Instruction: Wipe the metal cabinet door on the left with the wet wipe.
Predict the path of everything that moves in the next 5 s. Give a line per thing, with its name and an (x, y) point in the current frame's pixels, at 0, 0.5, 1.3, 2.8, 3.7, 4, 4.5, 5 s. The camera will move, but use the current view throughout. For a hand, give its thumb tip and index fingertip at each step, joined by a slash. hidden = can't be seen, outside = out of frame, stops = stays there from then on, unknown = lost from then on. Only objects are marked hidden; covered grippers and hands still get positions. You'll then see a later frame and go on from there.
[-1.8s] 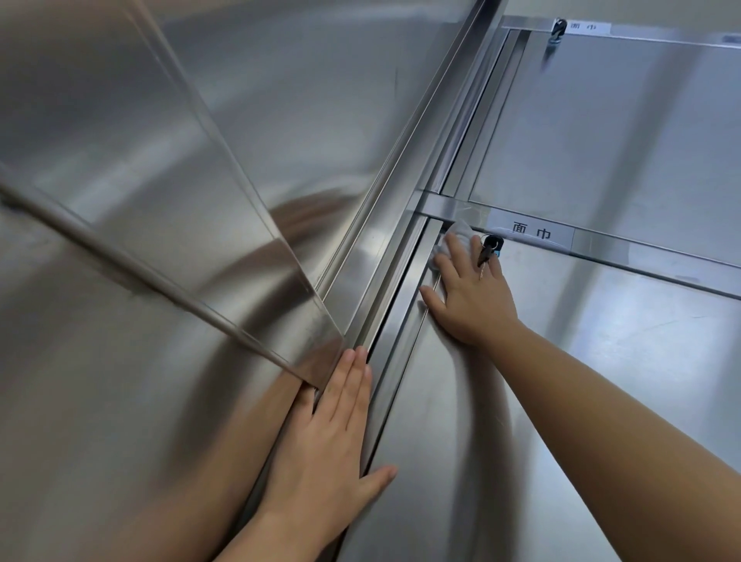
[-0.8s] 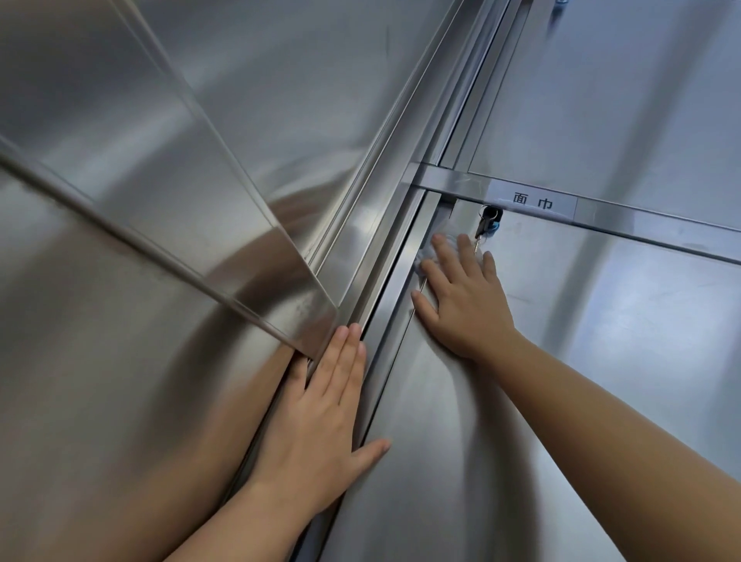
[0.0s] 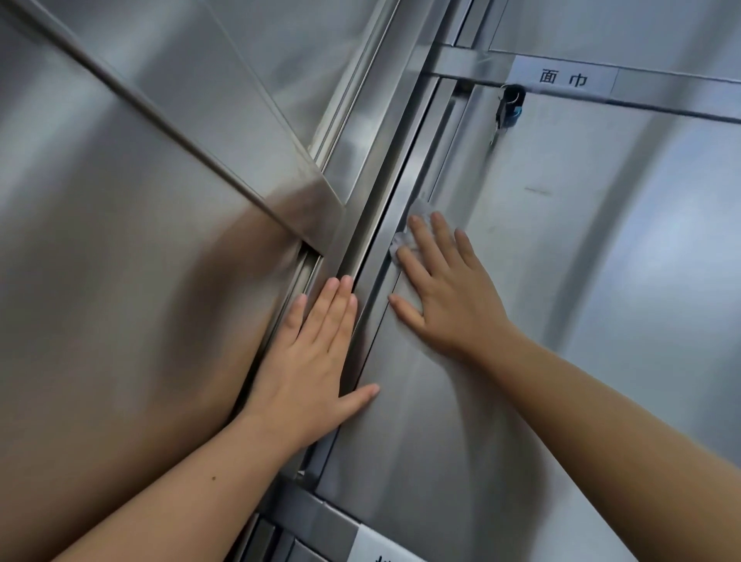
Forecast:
white wet wipe: (415, 233) (412, 229) (381, 315) (339, 412) (349, 386) (387, 291) (418, 208) (450, 144)
left hand: (374, 380)/(347, 294) (368, 392)/(333, 314) (349, 434)/(317, 347) (317, 511)/(285, 413) (322, 487)/(294, 402) (365, 404)/(331, 330) (386, 368)/(352, 294) (383, 375)/(348, 299)
right hand: (388, 289)/(397, 236) (402, 282)/(399, 242) (368, 382)/(374, 335) (341, 473)/(340, 431) (353, 436)/(352, 401) (386, 332)/(387, 310) (412, 244)/(414, 225) (422, 170)/(435, 137)

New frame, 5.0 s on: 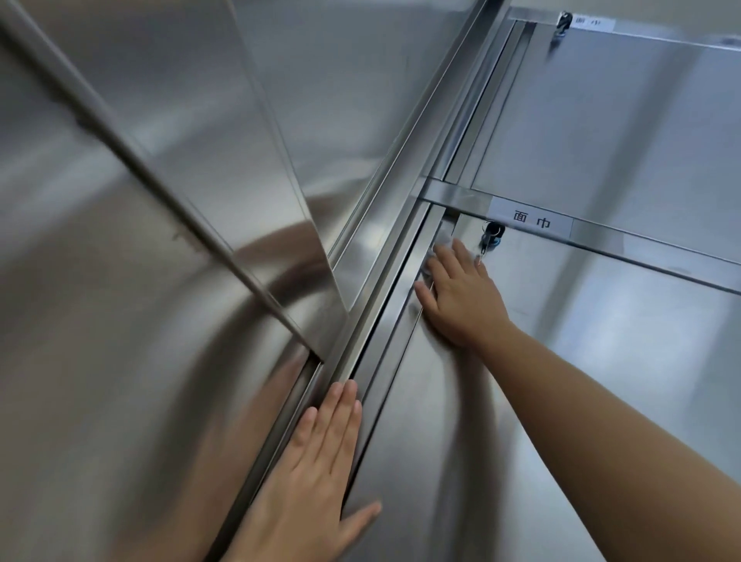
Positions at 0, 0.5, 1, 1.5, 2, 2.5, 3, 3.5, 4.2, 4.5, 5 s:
white wet wipe: (441, 261) (421, 314) (371, 421) (326, 531) outside outside outside outside outside outside outside
left hand: (372, 499)/(339, 405) (371, 504)/(341, 411) outside/(314, 464) outside/(274, 534) outside outside outside outside outside outside outside
right hand: (416, 280)/(427, 252) (392, 350)/(402, 314) (354, 495)/(363, 441) outside/(318, 555) outside outside outside outside outside outside outside

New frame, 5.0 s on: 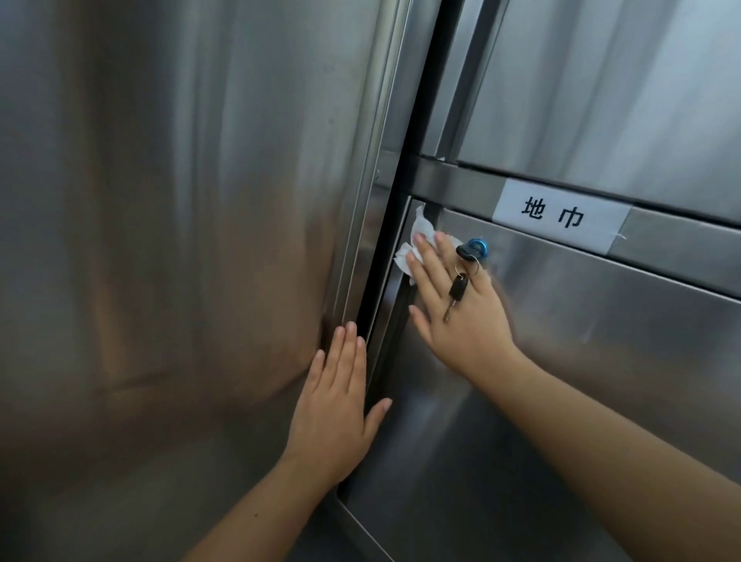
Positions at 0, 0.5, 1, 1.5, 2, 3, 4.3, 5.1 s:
white wet wipe: (419, 245) (412, 245) (407, 245) (407, 245) (418, 210) (414, 227) (358, 408) (340, 458)
left hand: (381, 393)/(351, 347) (400, 372)/(362, 337) (395, 384)/(365, 337) (387, 401)/(368, 353) (382, 398)/(365, 347) (380, 403)/(358, 359) (352, 517)/(333, 458) (325, 531)/(310, 477)
right hand: (411, 295)/(416, 236) (397, 296)/(407, 243) (390, 300)/(401, 246) (387, 299)/(398, 246) (394, 264)/(408, 211) (388, 283)/(402, 227) (352, 462)/(348, 411) (332, 516)/(330, 460)

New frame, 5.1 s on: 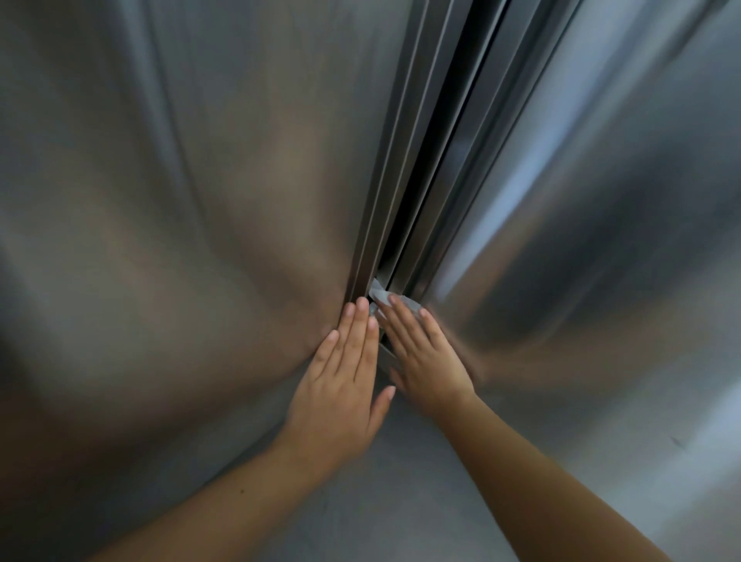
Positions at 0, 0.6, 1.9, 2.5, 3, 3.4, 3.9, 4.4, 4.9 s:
white wet wipe: (389, 302) (403, 293) outside outside outside outside (558, 44) (577, 11) (519, 114)
left hand: (385, 376)/(359, 319) (390, 358)/(372, 289) (506, 145)/(480, 48) (499, 150)/(482, 46) (498, 158)/(479, 50) (497, 164)/(481, 58) (487, 195)/(455, 109) (494, 272)/(448, 200) (499, 327)/(445, 247)
right hand: (381, 361)/(378, 303) (395, 348)/(382, 300) outside (574, 42)/outside outside (554, 5)/outside (531, 136)/(556, 46) (531, 126)/(568, 35) (510, 190)/(517, 120)

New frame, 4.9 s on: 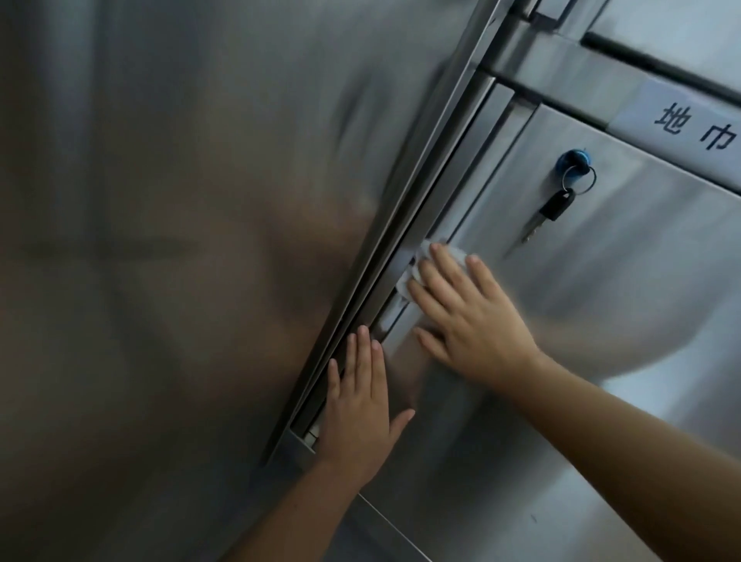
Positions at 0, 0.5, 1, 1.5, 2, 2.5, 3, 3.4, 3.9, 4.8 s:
white wet wipe: (426, 268) (438, 245) (432, 255) (434, 253) (398, 307) (365, 356) (340, 394) (325, 417) (322, 430) (435, 250)
left hand: (410, 424)/(368, 352) (407, 413)/(368, 343) (406, 416)/(369, 346) (402, 414)/(366, 345) (371, 460)/(333, 393) (340, 484)/(300, 435) (315, 515)/(287, 444) (298, 523)/(282, 453) (307, 511)/(289, 439) (415, 364)/(371, 327)
right hand: (420, 319)/(424, 270) (413, 306)/(433, 250) (420, 309)/(427, 255) (412, 310)/(430, 257) (386, 361)/(396, 312) (358, 405)/(367, 357) (335, 447)/(341, 394) (311, 477)/(321, 420) (315, 473)/(308, 424) (428, 307)/(436, 259)

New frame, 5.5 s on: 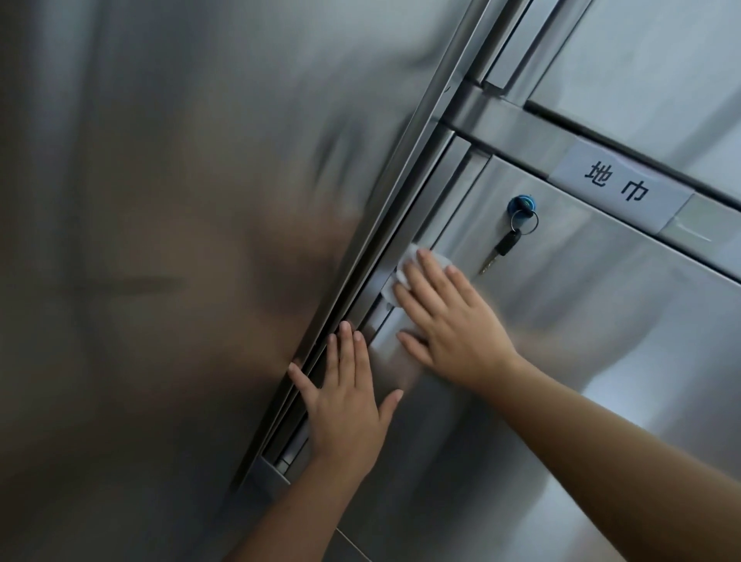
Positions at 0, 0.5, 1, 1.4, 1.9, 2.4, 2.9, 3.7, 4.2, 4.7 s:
white wet wipe: (412, 273) (399, 291) (408, 283) (414, 300) (424, 316) (431, 359) (409, 422) (455, 369) outside outside
left hand: (389, 399)/(348, 342) (395, 390)/(350, 338) (387, 407)/(346, 352) (394, 427)/(358, 369) (394, 423)/(367, 364) (377, 416)/(362, 366) (369, 409)/(362, 375) (454, 337)/(434, 324) outside unknown
right hand: (406, 327)/(410, 275) (389, 345)/(397, 291) (392, 345)/(396, 287) (407, 374)/(415, 312) (405, 385)/(423, 329) (402, 416)/(428, 373) (395, 454)/(400, 438) (441, 399)/(453, 388) outside unknown

